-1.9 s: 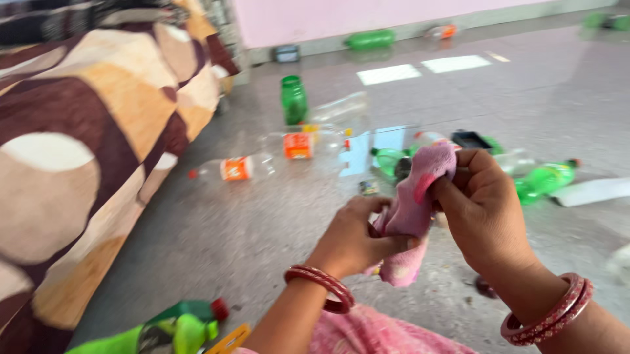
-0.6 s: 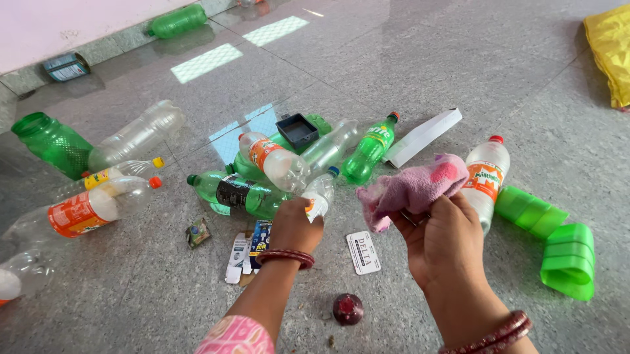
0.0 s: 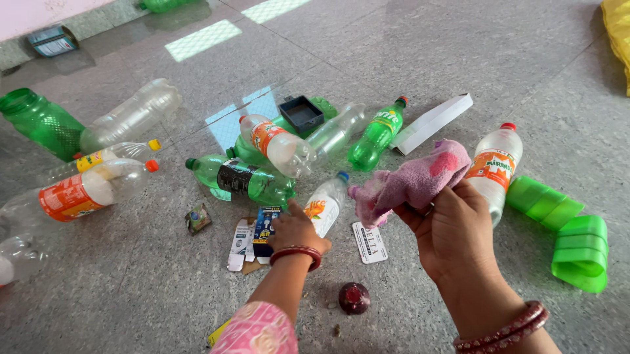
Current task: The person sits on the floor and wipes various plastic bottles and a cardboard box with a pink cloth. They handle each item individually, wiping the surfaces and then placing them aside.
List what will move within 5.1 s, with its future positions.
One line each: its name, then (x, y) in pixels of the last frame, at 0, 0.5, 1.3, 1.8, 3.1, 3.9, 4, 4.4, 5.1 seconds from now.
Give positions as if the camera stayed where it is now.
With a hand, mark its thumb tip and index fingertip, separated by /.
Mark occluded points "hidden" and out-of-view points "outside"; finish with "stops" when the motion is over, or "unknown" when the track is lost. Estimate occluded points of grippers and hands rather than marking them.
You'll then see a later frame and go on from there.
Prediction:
pink cloth: (413, 180) (376, 216) (367, 225) (323, 273) (355, 267) (350, 271) (355, 285) (320, 310) (299, 271)
clear Slice bottle with blue cap: (322, 208) (304, 288) (322, 324) (269, 300) (280, 338) (286, 350) (284, 345) (276, 320) (262, 342)
left hand: (326, 247)/(289, 203) (279, 340)/(280, 292) outside/(302, 276) (283, 328)/(256, 260) (288, 350)/(286, 275) outside/(302, 284) outside/(299, 283) (290, 329)/(281, 262) (211, 330)/(258, 241)
right hand: (428, 176)/(423, 169) (371, 225)/(358, 208) (381, 226)/(364, 221) (310, 307)/(294, 251) (348, 258)/(352, 264) (341, 260)/(351, 248) (349, 254)/(361, 232) (311, 285)/(292, 283) (296, 325)/(280, 281)

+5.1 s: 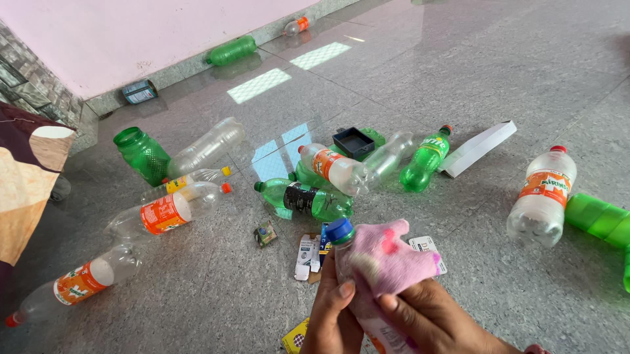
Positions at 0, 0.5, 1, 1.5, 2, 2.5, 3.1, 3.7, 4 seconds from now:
pink cloth: (386, 261) (380, 278) (381, 293) (367, 295) (369, 292) (387, 295) (395, 285) (399, 296) (394, 279)
clear Slice bottle with blue cap: (372, 305) (354, 311) (352, 315) (316, 291) (329, 293) (333, 290) (337, 277) (321, 281) (311, 276)
left hand: (342, 286)/(355, 233) (332, 255)/(350, 253) (290, 258)/(321, 248) (232, 253)/(262, 243) (257, 265)/(290, 263) (237, 267)/(268, 247) (319, 254)/(295, 238) (298, 255)/(277, 236) (274, 250)/(272, 245)
right hand: (389, 303)/(368, 271) (362, 336)/(348, 296) (385, 293)/(368, 273) (363, 348)/(345, 297) (364, 341)/(351, 294) (379, 349)/(381, 319) (387, 334)/(375, 283) (388, 347)/(370, 308) (387, 327)/(381, 293)

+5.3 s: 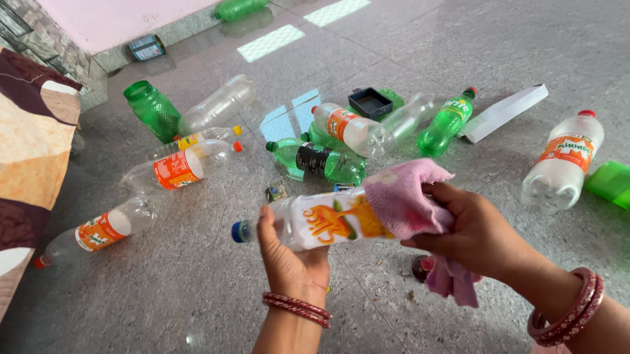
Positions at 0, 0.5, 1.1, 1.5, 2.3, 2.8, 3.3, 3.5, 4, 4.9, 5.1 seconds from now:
pink cloth: (411, 205) (407, 234) (422, 241) (420, 272) (406, 191) (438, 201) (397, 227) (407, 246) (414, 255) (419, 243) (426, 250)
clear Slice bottle with blue cap: (320, 220) (326, 223) (337, 232) (308, 224) (324, 224) (324, 218) (338, 229) (347, 235) (353, 241) (380, 241) (387, 248)
left hand: (261, 211)/(282, 203) (259, 216)/(299, 203) (279, 212)/(302, 205) (244, 221)/(270, 200) (267, 213)/(300, 199) (269, 207)/(280, 196) (308, 215)/(305, 198) (322, 227)/(313, 191) (341, 232)/(322, 192) (393, 245)/(365, 204) (394, 261)/(371, 202)
right hand: (406, 241)/(407, 200) (410, 237)/(412, 234) (415, 218)/(424, 216) (410, 223)/(416, 227) (408, 259)/(407, 200) (468, 186)/(440, 177) (383, 283)/(396, 215) (400, 292)/(396, 239) (401, 307)/(389, 284) (396, 299)/(378, 233) (403, 314)/(377, 227)

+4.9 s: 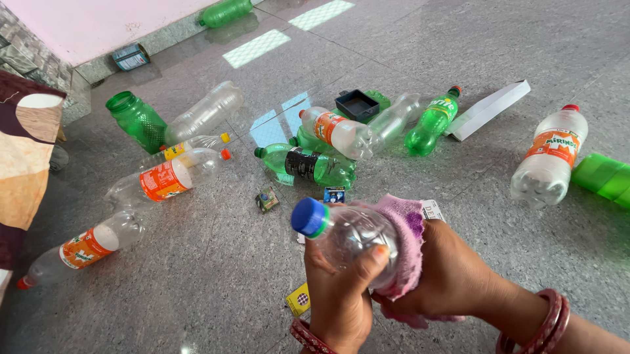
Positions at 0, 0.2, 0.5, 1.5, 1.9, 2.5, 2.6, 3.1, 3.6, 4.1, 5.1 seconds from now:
pink cloth: (406, 246) (412, 253) (408, 212) (398, 244) (392, 234) (410, 253) (413, 246) (421, 230) (450, 208) (471, 187) (435, 209)
clear Slice bottle with blue cap: (366, 246) (372, 254) (362, 227) (341, 237) (317, 236) (367, 260) (369, 255) (398, 257) (421, 260) (432, 246) (399, 267)
left hand: (378, 250)/(349, 209) (379, 268)/(355, 207) (387, 240)/(335, 197) (317, 222)/(294, 189) (282, 220)/(274, 197) (367, 262)/(348, 208) (381, 260)/(355, 201) (428, 277)/(382, 187) (460, 317)/(402, 204) (439, 310)/(396, 222) (416, 295)/(394, 215)
right hand: (385, 305)/(365, 237) (392, 321)/(362, 232) (381, 274)/(385, 222) (401, 299)/(374, 247) (389, 287)/(391, 250) (380, 323)/(368, 220) (378, 315)/(370, 211) (391, 287)/(389, 222) (436, 197)/(427, 187) (468, 164)/(462, 148) (433, 185)/(427, 209)

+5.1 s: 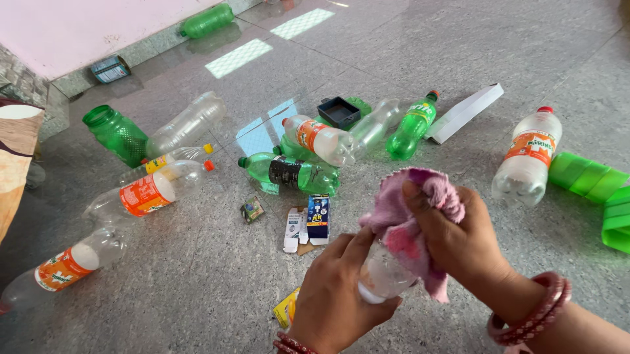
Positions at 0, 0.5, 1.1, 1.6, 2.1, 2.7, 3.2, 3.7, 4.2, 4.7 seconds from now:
pink cloth: (411, 218) (409, 227) (423, 270) (419, 232) (417, 218) (427, 228) hidden hidden hidden hidden
clear Slice bottle with blue cap: (379, 277) (362, 271) (338, 272) (345, 254) (343, 243) (347, 212) outside hidden hidden hidden
left hand: (397, 305)/(372, 226) (383, 295)/(357, 226) (370, 291)/(359, 215) (346, 292)/(329, 223) (341, 272)/(322, 212) (408, 285)/(384, 221) (514, 304)/(509, 236) outside outside outside
right hand: (408, 195)/(405, 218) (393, 222)/(387, 204) (384, 214)/(407, 238) (399, 210)/(399, 206) (393, 199)/(401, 198) (441, 228)/(406, 204) unknown

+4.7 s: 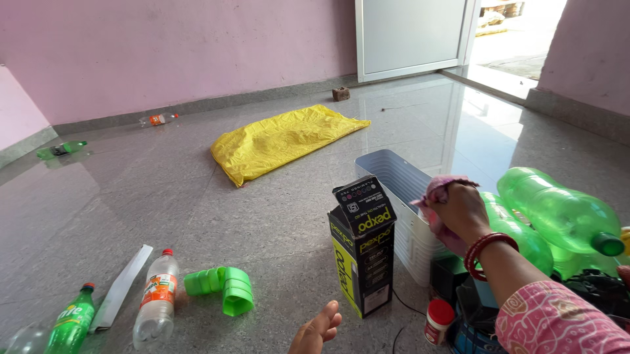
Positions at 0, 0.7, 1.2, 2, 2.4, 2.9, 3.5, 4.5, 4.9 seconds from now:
pink cloth: (441, 202) (371, 190) (357, 199) outside hidden outside outside outside outside
clear Slice bottle with blue cap: (428, 201) (413, 215) (413, 215) hidden hidden hidden hidden hidden hidden
black and yellow Pexpo cardboard box: (362, 254) (359, 261) (362, 267) outside outside outside outside outside outside
left hand: (332, 303)/(328, 313) (334, 339)/(294, 291) outside/(273, 308) outside outside unknown
right hand: (426, 200)/(444, 201) (326, 233)/(371, 179) (344, 247)/(363, 202) outside unknown

